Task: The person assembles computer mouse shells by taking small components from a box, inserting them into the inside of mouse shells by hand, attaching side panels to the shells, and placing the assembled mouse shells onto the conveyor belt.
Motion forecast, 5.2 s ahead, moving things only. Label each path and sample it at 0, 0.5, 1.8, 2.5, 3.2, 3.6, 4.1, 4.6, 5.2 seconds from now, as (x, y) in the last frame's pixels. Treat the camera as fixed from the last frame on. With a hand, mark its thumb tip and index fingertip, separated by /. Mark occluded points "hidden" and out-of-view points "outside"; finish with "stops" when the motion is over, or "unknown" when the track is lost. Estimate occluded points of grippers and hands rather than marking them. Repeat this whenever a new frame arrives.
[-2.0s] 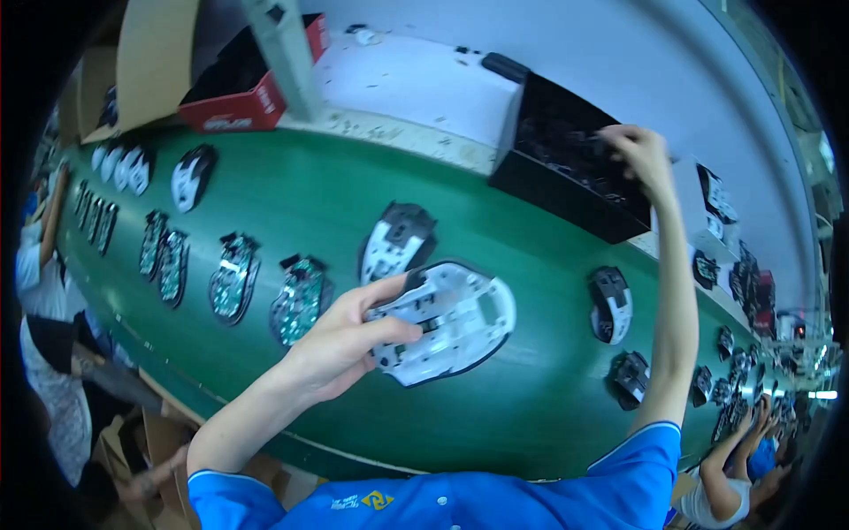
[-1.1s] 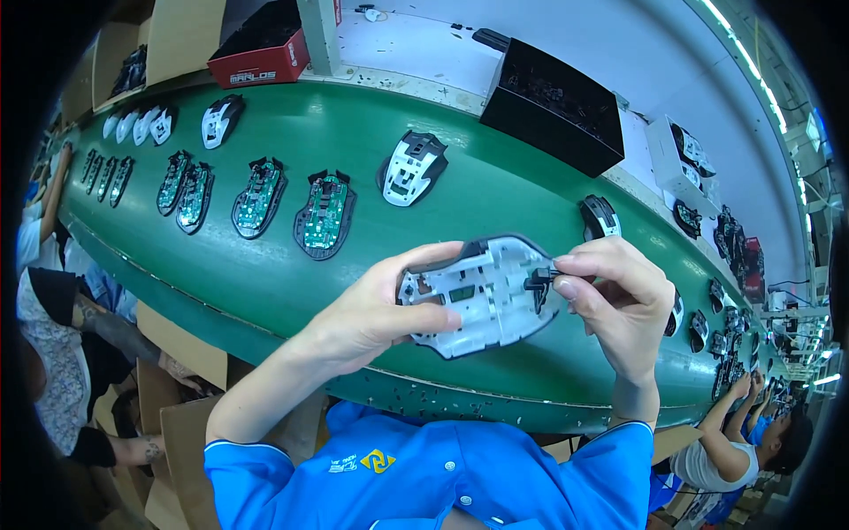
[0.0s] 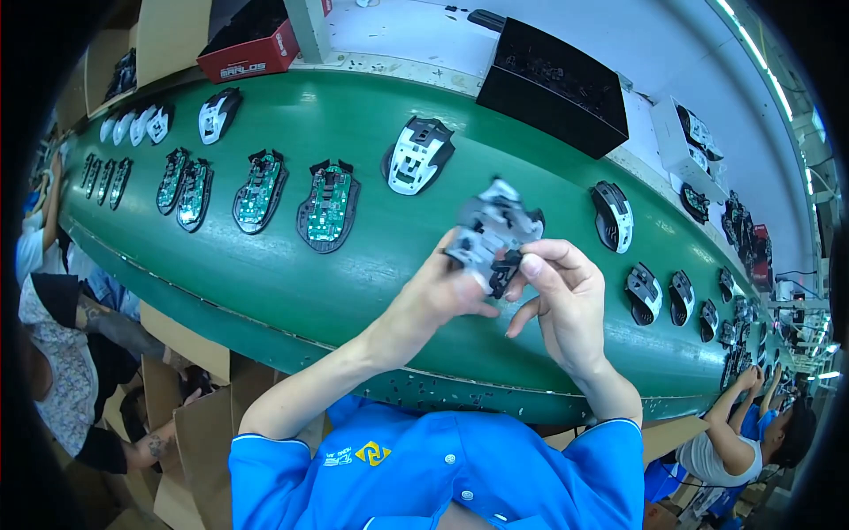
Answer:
white and black mouse shell: (494, 236) (475, 258) (471, 246) (467, 235) (467, 257) (456, 251) (490, 268) (506, 274) (506, 274)
white and black mouse shell: (418, 155) (418, 155) (418, 155) (418, 155) (418, 155) (418, 155) (418, 155) (403, 137) (293, 161)
small black plastic insert: (505, 270) (489, 277) (468, 236) (461, 221) (460, 248) (451, 242) hidden hidden hidden
left hand: (482, 275)/(497, 231) (472, 294)/(470, 242) (455, 241)/(457, 216) (452, 232)/(449, 210) (433, 279)/(435, 215) (435, 272)/(421, 199) (417, 189)/(371, 124) (403, 175)/(399, 108) (281, 160)/(316, 142)
right hand: (531, 262)/(515, 253) (505, 272)/(509, 259) (506, 253)/(511, 185) (472, 248)/(504, 157) (459, 271)/(502, 195) (459, 266)/(482, 180) (516, 310)/(487, 258) (513, 73)/(520, 76) (531, 51)/(529, 49)

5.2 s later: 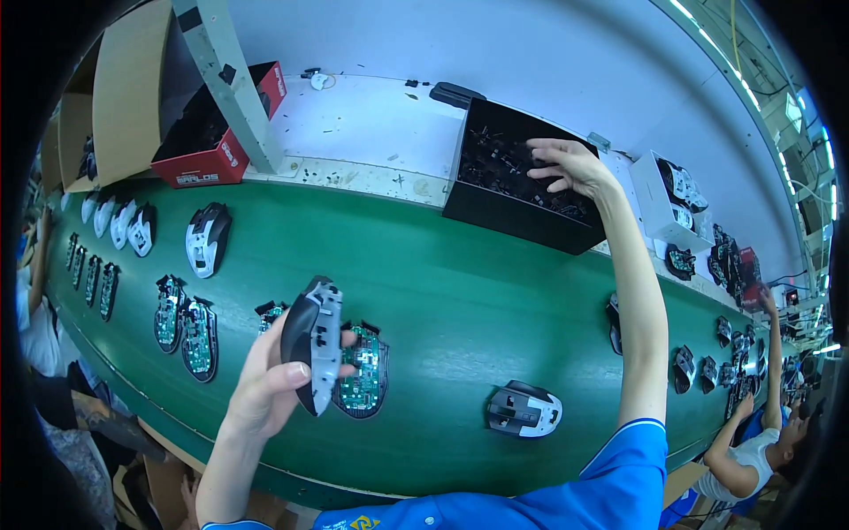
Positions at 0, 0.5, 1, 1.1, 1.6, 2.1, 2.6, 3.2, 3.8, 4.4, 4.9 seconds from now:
white and black mouse shell: (313, 344) (348, 396) (333, 434) (341, 436) (332, 434) (390, 473) (388, 469) (378, 452) (375, 478) (377, 493) (388, 494)
small black plastic insert: hidden (477, 280) (459, 381) (451, 387) (458, 412) (403, 459) (383, 452) (397, 416) (390, 443) (396, 450) (405, 449)
small black plastic insert: hidden (458, 278) (473, 304) stops
left hand: (309, 368)/(328, 304) (324, 402)/(369, 359) (298, 421)/(362, 393) (304, 416)/(369, 394) (319, 426)/(377, 399) (392, 482)/(404, 410) (402, 459)/(398, 407) (392, 438)/(391, 384) (381, 453)/(381, 410) (382, 456)/(381, 417) (387, 473)/(365, 413)
right hand: (537, 149)/(531, 141) (492, 275)/(484, 271) (470, 394)/(476, 385) (462, 404)/(469, 392) (454, 410)/(458, 401) (417, 465)/(417, 467) (423, 469)/(383, 455) (400, 441)/(405, 393) (416, 464)/(424, 395) (417, 459)/(421, 413) (413, 463)/(431, 416)

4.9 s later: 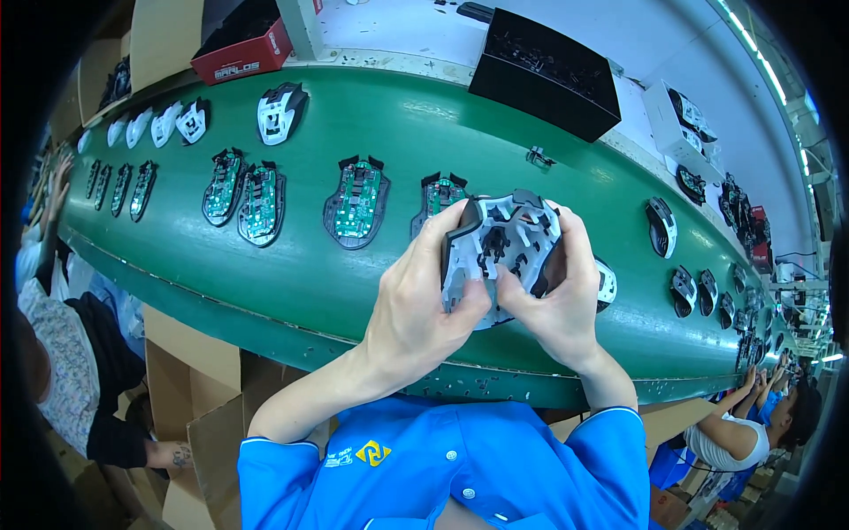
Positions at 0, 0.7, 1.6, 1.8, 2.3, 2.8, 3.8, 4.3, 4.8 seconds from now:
white and black mouse shell: (500, 254) (613, 170) (620, 217) stops
white and black mouse shell: (281, 113) (281, 113) (346, 145) (404, 223) (451, 334) (446, 338) (459, 266) (471, 273) (480, 223)
small black plastic insert: (540, 158) (540, 158) (555, 157) (543, 169) (454, 348) (449, 322) (448, 260) (451, 273) (436, 222)
left hand: (472, 282)/(461, 204) (291, 190)/(272, 141) (295, 108)/(387, 107) (387, 191)/(441, 185) (465, 289)/(491, 270) (449, 331)/(480, 279) (441, 267)/(440, 219) (437, 304)/(430, 219) (440, 261)/(411, 158)
right hand: (496, 273)/(522, 205) (621, 188)/(628, 153) (566, 171)/(556, 158) (559, 169)/(551, 166) (523, 337)/(501, 325) (516, 329)/(484, 311) (464, 289)/(505, 182) (467, 294)/(513, 195) (471, 255)/(503, 146)

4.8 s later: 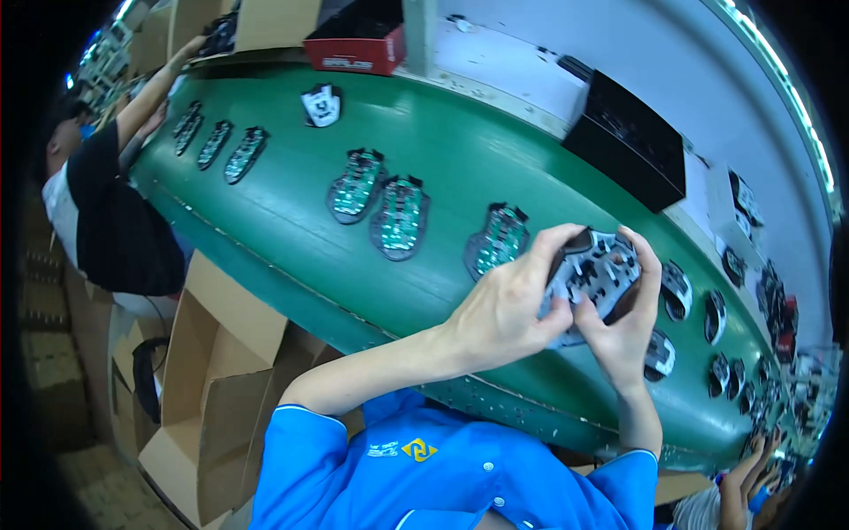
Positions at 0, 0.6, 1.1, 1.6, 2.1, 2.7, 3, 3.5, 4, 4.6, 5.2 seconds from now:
white and black mouse shell: (592, 278) (618, 260) (635, 271) stops
white and black mouse shell: (321, 105) (321, 105) (321, 105) (372, 107) (456, 201) (526, 355) (526, 346) (527, 345) (524, 319) (534, 300) (531, 283)
small black plastic insert: hidden hidden hidden hidden (610, 173) (534, 347) (537, 345) (527, 346) (532, 320) (537, 299) (533, 273)
left hand: (564, 300)/(565, 223) (312, 110)/(267, 105) (333, 125)/(321, 89) (373, 123)/(370, 86) (403, 156)/(485, 180) (522, 361)/(536, 316) (502, 362)/(534, 311) (508, 371)/(539, 313) (525, 324)/(538, 292) (525, 296)/(537, 271) (520, 274)/(528, 248)
right hand: (579, 299)/(621, 230) (624, 303)/(623, 262) (617, 137)/(616, 134) (598, 130)/(599, 119) (615, 156)/(598, 151) (553, 372)/(552, 358) (565, 371)/(562, 356) (554, 372)/(554, 353) (549, 350)/(555, 328) (541, 313)/(565, 269) (515, 303)/(590, 240)

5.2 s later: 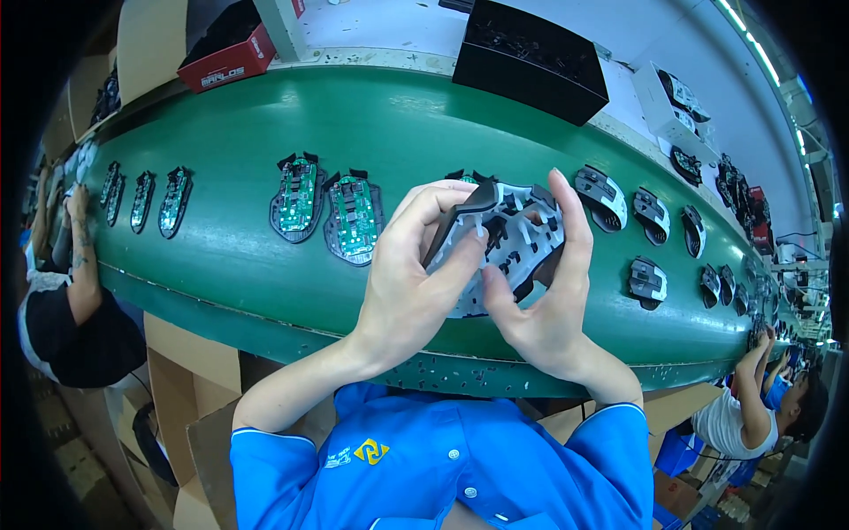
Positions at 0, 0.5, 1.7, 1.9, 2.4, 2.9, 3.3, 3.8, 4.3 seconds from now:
white and black mouse shell: (496, 245) (493, 253) (609, 260) (620, 296) stops
bunch of black side panels: hidden hidden hidden hidden hidden hidden hidden (592, 442) (600, 482)
left hand: (481, 238)/(481, 206) (462, 282)/(458, 211) (264, 242)/(266, 202) (252, 235)/(254, 195) (210, 181)/(218, 143) (273, 163)/(276, 124) (265, 202)/(266, 167) (229, 200)/(231, 166) (231, 195)/(237, 161)
right hand: (484, 269)/(551, 180) (493, 270)/(536, 183) (615, 283)/(602, 244) (599, 335)/(616, 284) (564, 441)/(590, 440) (545, 432)/(582, 411) (556, 431)/(578, 414) (595, 440)/(606, 436) (608, 471)/(621, 458)

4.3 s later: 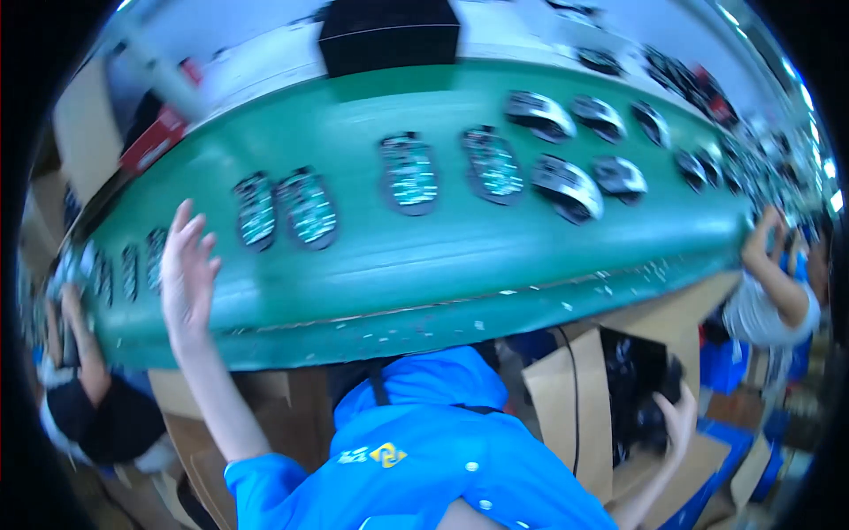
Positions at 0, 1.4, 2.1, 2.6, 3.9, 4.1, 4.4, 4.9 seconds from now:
white and black mouse shell: hidden (90, 259) (82, 219) (159, 236) (237, 224) (240, 222) (255, 233) (259, 240)
bunch of black side panels: (655, 413) (228, 286) (234, 272) stops
curved black side panel: hidden hidden (209, 221) (197, 197) (279, 232) (286, 232) (284, 249) (292, 263)
left hand: (186, 226)/(188, 203) (96, 255)/(79, 277) (91, 229)/(70, 214) (144, 241)/(174, 225) (270, 315)/(216, 195) (269, 311)/(223, 191) (280, 308)/(235, 208) (290, 318)/(241, 215)
right hand: (658, 398)/(667, 380) (218, 267)/(183, 255) (215, 227)/(213, 208) (178, 161)/(198, 165) (290, 194)/(286, 172) (301, 198)/(291, 178) (302, 216)/(294, 180) (294, 234)/(285, 151)

